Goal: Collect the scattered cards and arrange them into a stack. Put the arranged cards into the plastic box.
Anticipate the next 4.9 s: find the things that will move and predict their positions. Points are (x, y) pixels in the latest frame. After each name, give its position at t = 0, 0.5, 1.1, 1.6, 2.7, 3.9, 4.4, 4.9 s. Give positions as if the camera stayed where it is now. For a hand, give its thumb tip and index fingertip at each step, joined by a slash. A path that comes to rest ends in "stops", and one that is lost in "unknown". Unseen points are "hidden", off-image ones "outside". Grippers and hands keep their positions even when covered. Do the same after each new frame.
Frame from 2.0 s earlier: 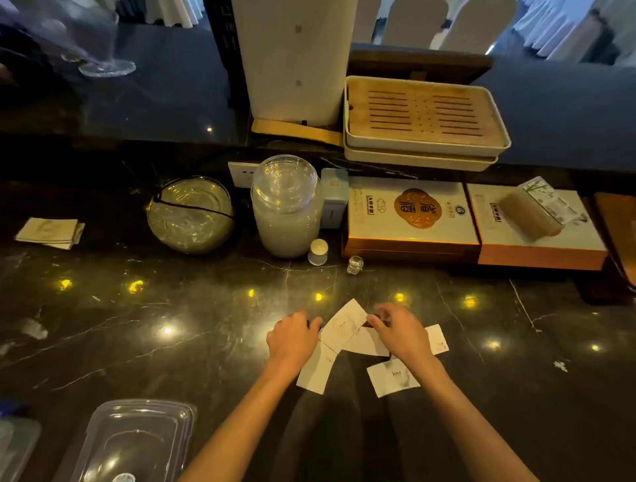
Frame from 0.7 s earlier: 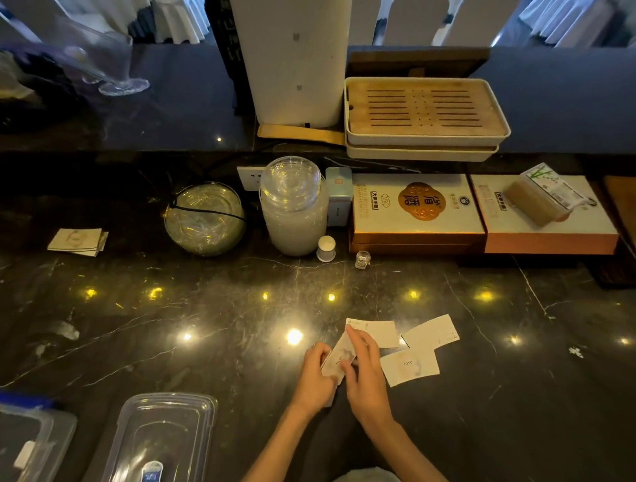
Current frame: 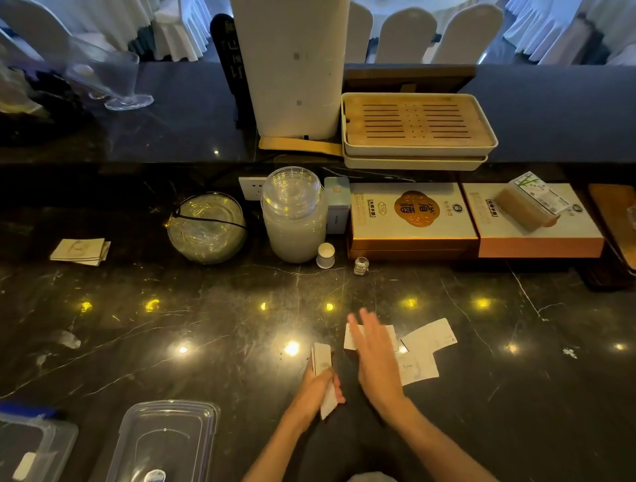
stack of white cards: (324, 380) (332, 370) (365, 376) (365, 379) (349, 416) outside outside outside
white card: (368, 337) (358, 348) hidden hidden hidden hidden hidden hidden
white card: (430, 338) (430, 338) (430, 342) (418, 345) hidden hidden hidden hidden
white card: (413, 368) (413, 368) (413, 368) (415, 354) hidden hidden hidden hidden
left hand: (334, 374)/(336, 359) (347, 348)/(335, 342) (383, 353)/(376, 348) (381, 357)/(376, 357) (366, 357)/(394, 415) outside outside outside
right hand: (362, 353)/(354, 314) (366, 341)/(370, 345) (419, 380)/(418, 320) (424, 352)/(423, 327) (371, 397)/(359, 381) outside outside outside

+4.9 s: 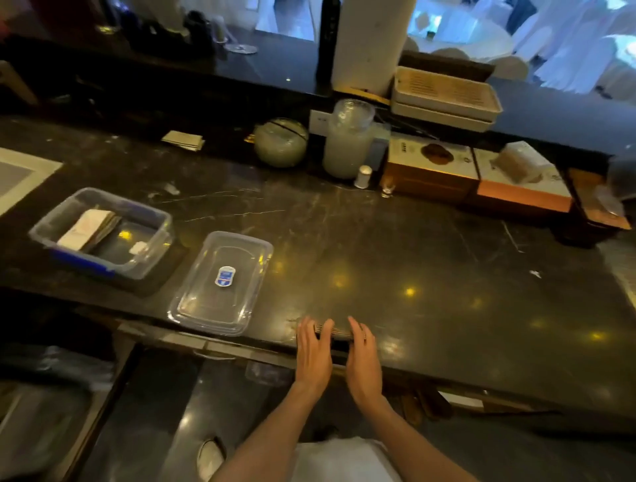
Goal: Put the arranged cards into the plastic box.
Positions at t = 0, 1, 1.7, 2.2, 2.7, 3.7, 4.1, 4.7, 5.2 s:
stack of white cards: (336, 332) (41, 276) (97, 134) (179, 110) (188, 136) (190, 148) (171, 142) (155, 128) (130, 98)
left hand: (328, 338)/(329, 319) (22, 277)/(29, 265) (80, 128)/(87, 120) (167, 118)/(164, 116) (170, 140)/(171, 138) (181, 145)/(181, 136) (164, 135)/(178, 143) (150, 120)/(162, 126) (128, 92)/(132, 81)
right hand: (354, 349)/(351, 320) (62, 269)/(81, 262) (114, 139)/(116, 136) (175, 107)/(184, 106) (187, 129)/(189, 130) (194, 146)/(199, 149) (177, 143)/(176, 142) (164, 126)/(164, 125) (123, 91)/(139, 100)

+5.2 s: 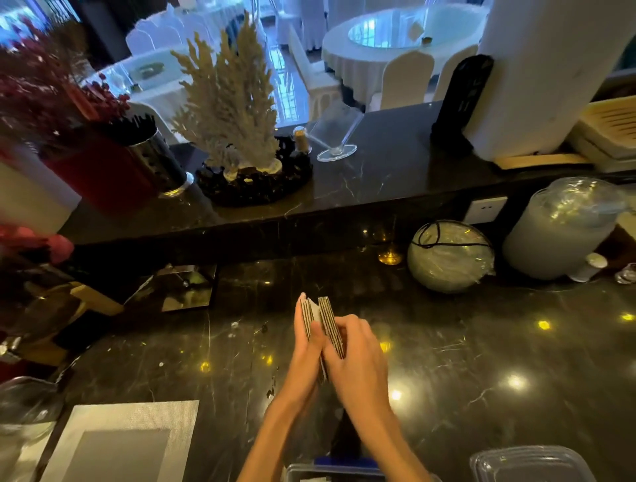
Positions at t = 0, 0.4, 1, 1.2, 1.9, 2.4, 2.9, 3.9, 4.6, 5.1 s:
stack of white cards: (322, 330) (309, 353) (357, 329) (367, 308) (366, 312) (369, 314) (367, 308) (371, 323) (314, 471) outside
left hand: (322, 325)/(306, 295) (298, 321)/(306, 312) (362, 317)/(345, 293) (360, 314)/(342, 279) (362, 321)/(358, 293) (353, 325)/(359, 305) (354, 320)/(354, 295) (360, 331)/(363, 310) (305, 446)/(297, 426) outside
right hand: (316, 328)/(327, 323) (317, 355)/(312, 329) (374, 342)/(370, 329) (384, 314)/(382, 287) (377, 321)/(378, 295) (377, 324)/(379, 296) (380, 321)/(380, 291) (381, 334)/(383, 307) outside/(329, 478) outside

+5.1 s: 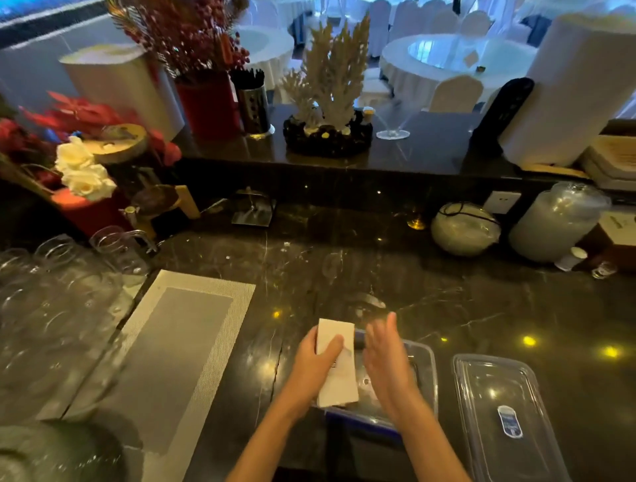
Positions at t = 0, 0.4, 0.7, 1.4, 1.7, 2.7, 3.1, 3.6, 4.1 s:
stack of white cards: (337, 363) (366, 403) (403, 379) (390, 373) (392, 387) (376, 383) (371, 375) (370, 376) (378, 384)
left hand: (343, 336)/(336, 326) (363, 373)/(360, 361) (390, 371)/(379, 362) (376, 360)/(378, 365) (369, 368)/(366, 375) (363, 365)/(371, 370) (369, 370)/(374, 363) (369, 370)/(370, 361) (380, 384)/(376, 366)
right hand: (387, 314)/(354, 320) (373, 394)/(361, 392) (415, 394)/(420, 384) (388, 359)/(399, 339) (392, 371)/(403, 356) (374, 373)/(387, 358) (371, 371)/(374, 366) (374, 378)/(370, 365) (420, 364)/(436, 359)

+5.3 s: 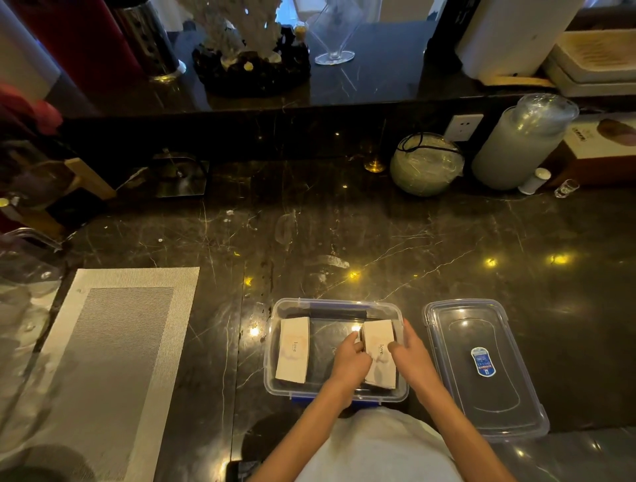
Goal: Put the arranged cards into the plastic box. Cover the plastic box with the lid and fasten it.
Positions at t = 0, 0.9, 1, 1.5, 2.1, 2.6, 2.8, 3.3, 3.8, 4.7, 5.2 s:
clear plastic lid with blue label: (484, 365) (484, 365) (484, 365) (484, 365) (484, 365) (484, 365) (484, 365) (485, 367) (475, 318) (342, 342) (338, 342)
left hand: (374, 350)/(375, 333) (325, 325)/(333, 322) (327, 328)/(334, 325) (324, 331)/(334, 328) (278, 356)/(283, 333) (276, 359)/(275, 335) (278, 357)/(269, 334) (460, 311)/(454, 297) (439, 268)/(428, 262) (282, 343)/(274, 337) (279, 354)/(267, 335)
right hand: (392, 346)/(391, 319) (335, 343)/(338, 329) (336, 346)/(338, 332) (343, 343)/(335, 331) (403, 343)/(390, 338) (409, 341)/(387, 343) (410, 343)/(394, 340) (533, 454)/(521, 451) (522, 384)/(517, 370) (407, 352)/(409, 330) (402, 345)/(400, 320)

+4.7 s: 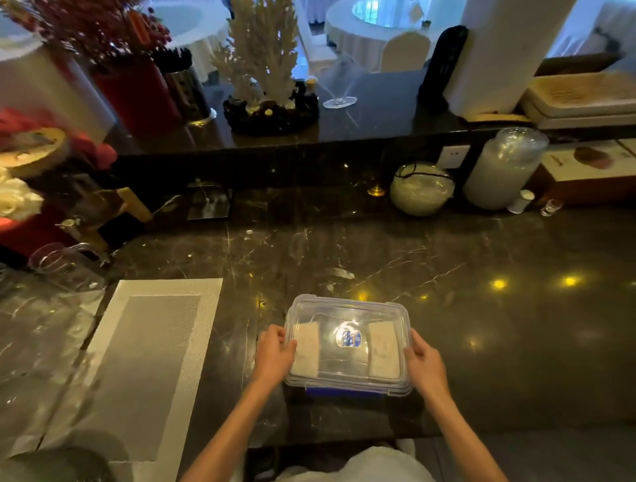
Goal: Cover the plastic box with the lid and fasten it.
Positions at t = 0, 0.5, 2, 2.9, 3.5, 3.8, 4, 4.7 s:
left hand: (295, 339)/(288, 334) (292, 349)/(282, 334) (337, 315)/(330, 297) (338, 308)/(334, 303) (337, 308)/(336, 302) (337, 308)/(336, 301) (337, 308)/(336, 302) (293, 312)/(283, 300)
right hand: (404, 346)/(406, 328) (400, 340)/(398, 319) (363, 377)/(369, 390) (362, 375)/(369, 386) (364, 377)/(358, 404) (366, 374)/(357, 401) (366, 376)/(358, 400) (420, 343)/(414, 353)

